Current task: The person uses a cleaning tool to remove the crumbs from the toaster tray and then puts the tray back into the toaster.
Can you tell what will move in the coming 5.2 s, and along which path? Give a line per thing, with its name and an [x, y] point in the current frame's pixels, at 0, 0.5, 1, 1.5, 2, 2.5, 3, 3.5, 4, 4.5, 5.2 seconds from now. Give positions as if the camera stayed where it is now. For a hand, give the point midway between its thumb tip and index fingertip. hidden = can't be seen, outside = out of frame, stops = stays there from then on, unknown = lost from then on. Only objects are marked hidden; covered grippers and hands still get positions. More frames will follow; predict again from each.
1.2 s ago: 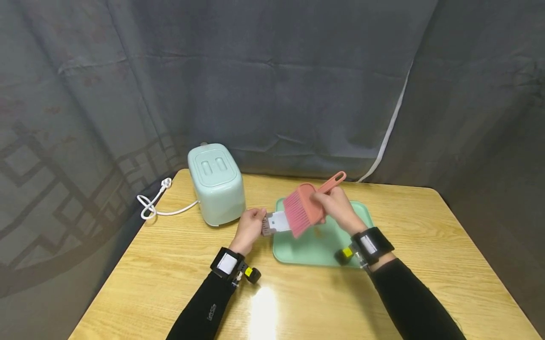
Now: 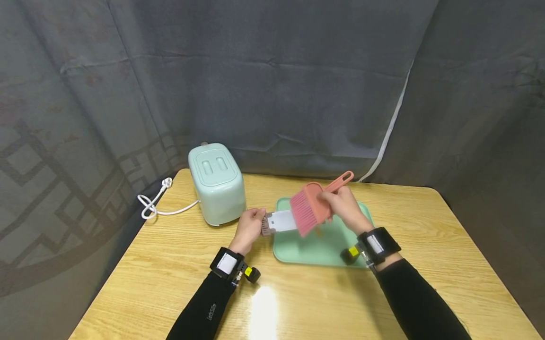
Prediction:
pink hand brush: [315, 203] [317, 204] [321, 203] [323, 204] [327, 204] [330, 206] [333, 205] [335, 206] [339, 204] [340, 206] [346, 205]
right hand: [323, 198] [325, 199] [330, 198] [332, 199] [335, 199] [339, 201] [342, 200] [345, 200] [349, 199] [350, 201] [355, 200]

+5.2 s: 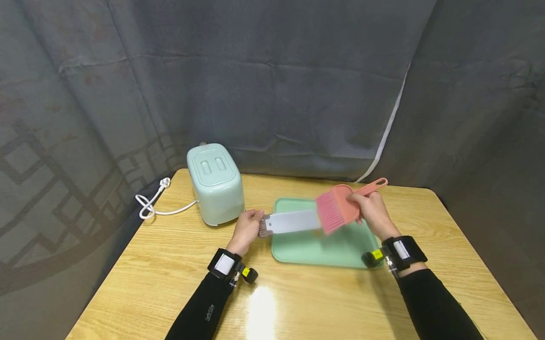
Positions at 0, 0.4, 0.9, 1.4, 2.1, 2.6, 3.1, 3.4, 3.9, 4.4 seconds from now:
pink hand brush: [344, 205] [347, 210] [347, 199] [315, 193] [294, 205] [294, 206] [298, 205] [300, 206] [304, 205] [308, 206]
metal toaster crumb tray: [290, 222] [290, 222] [290, 223] [291, 225] [273, 225] [272, 225] [276, 223] [276, 223] [279, 222] [282, 223]
right hand: [353, 200] [356, 204] [355, 195] [324, 188] [301, 198] [302, 199] [307, 198] [309, 200] [312, 200] [315, 199]

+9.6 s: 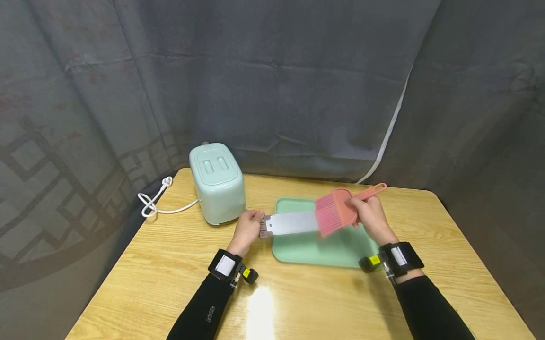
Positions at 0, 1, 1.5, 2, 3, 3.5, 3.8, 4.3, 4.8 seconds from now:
pink hand brush: [343, 208] [347, 212] [339, 199] [308, 199] [290, 206] [293, 205] [296, 208] [301, 206] [304, 206]
metal toaster crumb tray: [291, 223] [291, 223] [290, 224] [284, 225] [273, 227] [276, 225] [277, 226] [280, 225] [282, 224]
right hand: [352, 204] [355, 206] [349, 195] [315, 195] [293, 201] [299, 200] [302, 202] [309, 200] [313, 201]

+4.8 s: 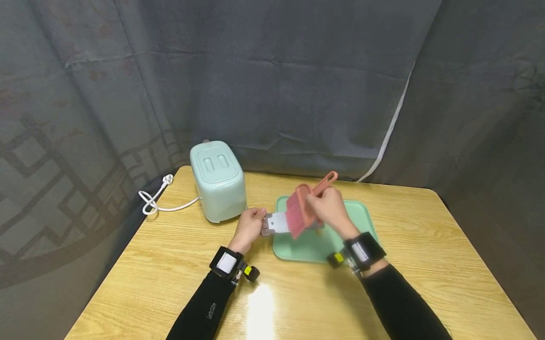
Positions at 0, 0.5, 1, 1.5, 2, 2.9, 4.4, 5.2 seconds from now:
pink hand brush: [305, 205] [309, 202] [312, 203] [316, 202] [321, 203] [328, 204] [336, 204] [322, 195]
right hand: [314, 200] [317, 198] [321, 199] [325, 198] [329, 199] [336, 199] [346, 200] [331, 193]

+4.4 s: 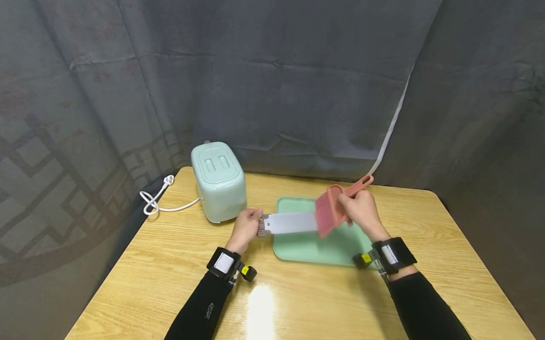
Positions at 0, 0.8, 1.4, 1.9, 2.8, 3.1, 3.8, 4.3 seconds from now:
pink hand brush: [336, 205] [322, 195] [289, 202] [286, 205] [290, 207] [294, 207] [306, 207] [311, 206]
metal toaster crumb tray: [291, 223] [291, 222] [273, 224] [272, 226] [273, 225] [274, 224] [281, 223] [285, 222]
right hand: [346, 201] [331, 194] [294, 198] [285, 187] [287, 190] [293, 190] [306, 190] [312, 189]

